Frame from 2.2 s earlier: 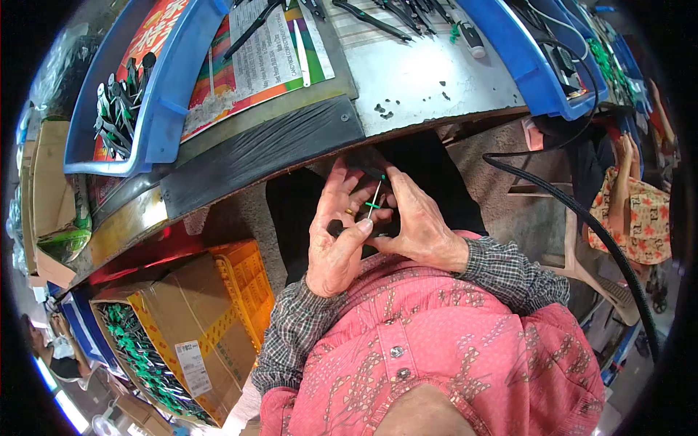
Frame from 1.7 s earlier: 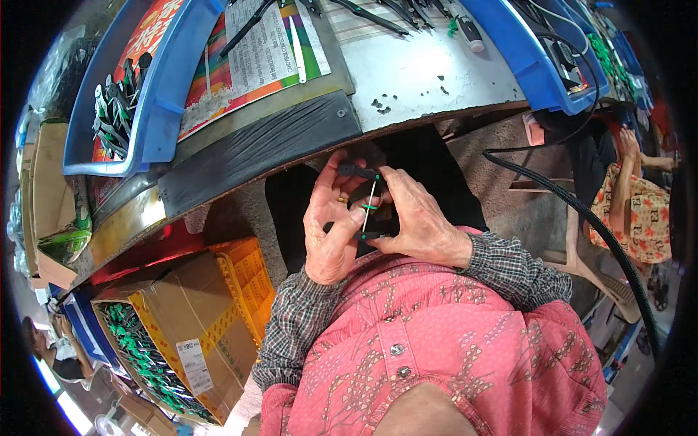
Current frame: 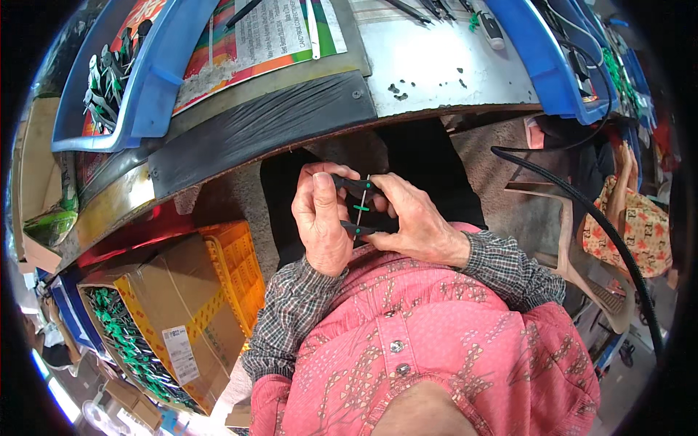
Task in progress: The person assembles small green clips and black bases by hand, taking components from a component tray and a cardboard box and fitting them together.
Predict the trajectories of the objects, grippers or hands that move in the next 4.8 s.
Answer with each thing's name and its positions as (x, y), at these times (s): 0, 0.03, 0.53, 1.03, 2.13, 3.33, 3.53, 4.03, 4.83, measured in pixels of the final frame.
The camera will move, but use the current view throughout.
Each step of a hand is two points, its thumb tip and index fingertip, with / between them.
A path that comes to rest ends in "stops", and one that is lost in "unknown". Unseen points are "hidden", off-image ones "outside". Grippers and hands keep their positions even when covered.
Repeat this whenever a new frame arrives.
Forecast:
left hand: (318, 177)/(340, 175) (317, 177)/(340, 176) (304, 175)/(341, 184) (299, 175)/(346, 189) (348, 202)/(349, 182) (338, 178)/(349, 175) stops
right hand: (371, 236)/(369, 183) (370, 236)/(369, 183) (370, 236)/(368, 194) (367, 231)/(368, 200) (375, 216)/(370, 212) (361, 206)/(361, 209) (358, 211)/(360, 210) (359, 214)/(361, 209) (355, 217)/(355, 210)

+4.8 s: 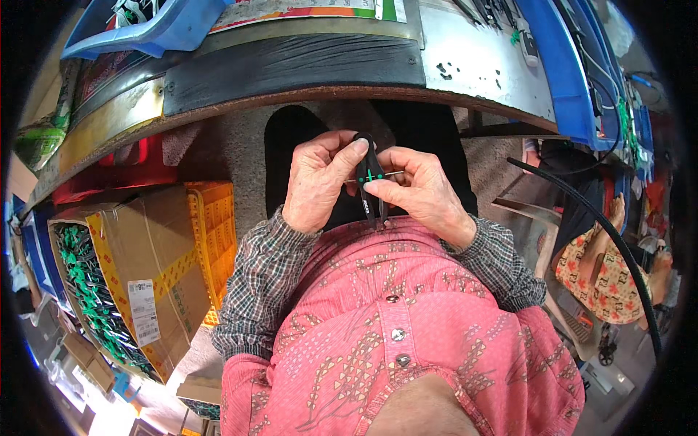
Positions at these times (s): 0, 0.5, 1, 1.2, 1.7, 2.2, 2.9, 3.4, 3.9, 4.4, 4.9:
black drawing compass with green thumbwheel: (370, 177) (369, 177) (366, 174) (366, 173) (366, 172) (370, 177) (368, 174) (360, 182) (367, 190) stops
left hand: (362, 144)/(370, 145) (359, 142)/(366, 145) (353, 142)/(359, 139) (345, 151)/(354, 143) (368, 201)/(366, 188) (368, 207)/(367, 197) (350, 198)/(352, 179) (353, 147)/(353, 152) (358, 147)/(363, 149) (356, 143)/(362, 143) (359, 140)/(364, 143)
right hand: (369, 184)/(368, 179) (370, 184)/(368, 176) (374, 190)/(371, 187) (374, 189)/(372, 186) (376, 187)/(373, 184) (379, 192)/(373, 185) (384, 190)/(379, 185) (377, 199)/(373, 191) (395, 214)/(348, 212) (389, 212)/(351, 206) (381, 212)/(353, 204)

